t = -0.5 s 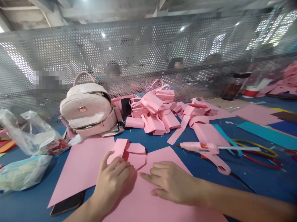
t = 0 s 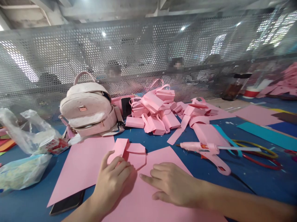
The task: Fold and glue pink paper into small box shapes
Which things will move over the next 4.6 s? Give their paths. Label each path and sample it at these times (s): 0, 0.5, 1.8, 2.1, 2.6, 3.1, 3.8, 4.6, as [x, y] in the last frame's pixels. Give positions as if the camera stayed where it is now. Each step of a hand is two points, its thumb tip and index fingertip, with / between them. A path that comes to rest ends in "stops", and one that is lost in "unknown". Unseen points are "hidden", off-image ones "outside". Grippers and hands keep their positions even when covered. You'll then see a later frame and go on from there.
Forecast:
left hand: [133, 166]/[136, 169] [133, 167]/[136, 169] [134, 167]/[136, 169] [133, 166]/[136, 169] [133, 167]/[136, 170] [134, 168]/[136, 171] [126, 167]/[131, 172] [124, 166]/[128, 171]
right hand: [150, 198]/[140, 176] [148, 203]/[141, 175] [146, 200]/[139, 174] [149, 200]/[140, 179] [148, 201]/[140, 181] [147, 198]/[140, 179] [145, 176]/[145, 178] [142, 175]/[139, 179]

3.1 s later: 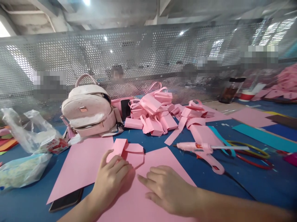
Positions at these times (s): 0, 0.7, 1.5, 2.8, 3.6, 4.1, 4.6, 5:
partly folded pink paper box: [125, 154] [123, 156] [120, 155] [121, 156] [117, 152] [119, 152] stops
left hand: [132, 166]/[134, 168] [124, 165]/[128, 169] [122, 164]/[126, 168] [121, 164]/[126, 168] [117, 159]/[121, 162] [118, 159]/[122, 163] stops
right hand: [144, 195]/[138, 177] [142, 173]/[142, 175] [139, 172]/[136, 176] [137, 166]/[137, 170] [145, 172]/[142, 172] [138, 170]/[140, 172] [142, 176]/[139, 176] [144, 185]/[142, 186]

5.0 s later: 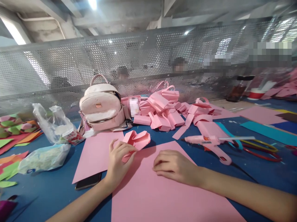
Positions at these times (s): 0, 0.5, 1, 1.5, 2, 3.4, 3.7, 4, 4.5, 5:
partly folded pink paper box: [134, 142] [134, 142] [133, 141] [134, 141] [134, 141] [136, 145] [136, 145] [139, 149] [140, 148] [141, 146]
left hand: [133, 150]/[137, 153] [133, 150]/[137, 153] [133, 150]/[137, 153] [133, 150]/[138, 153] [133, 150]/[138, 153] [134, 152]/[138, 155] [135, 153]/[139, 156] [137, 155]/[143, 159] [141, 156]/[146, 158] [141, 154]/[146, 157]
right hand: [157, 171]/[154, 173] [149, 166]/[152, 171] [155, 161]/[156, 167] [157, 163]/[157, 166] [156, 164]/[157, 169] unknown

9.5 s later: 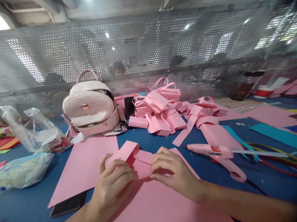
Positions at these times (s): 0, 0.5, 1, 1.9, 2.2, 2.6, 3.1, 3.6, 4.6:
right hand: [149, 174]/[152, 176] [149, 175]/[151, 176] [149, 176]/[150, 175] [152, 173]/[156, 178] [153, 172]/[156, 177] [154, 172]/[157, 176] [155, 170]/[158, 175] [155, 165]/[157, 171] [157, 164]/[158, 172]

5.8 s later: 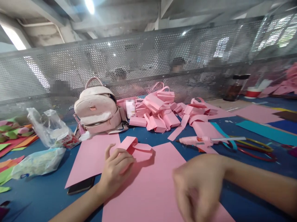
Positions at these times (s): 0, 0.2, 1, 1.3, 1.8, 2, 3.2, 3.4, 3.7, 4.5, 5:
partly folded pink paper box: [132, 151] [134, 151] [138, 154] [138, 155] [138, 155] [138, 155] [138, 155] [138, 156] [139, 157] [135, 158] [136, 157]
left hand: [132, 157]/[137, 162] [135, 160]/[139, 164] [141, 168]/[144, 169] [141, 168]/[144, 169] [141, 169]/[144, 169] [140, 169]/[144, 169] [141, 169]/[145, 170] [144, 170]/[146, 169] stops

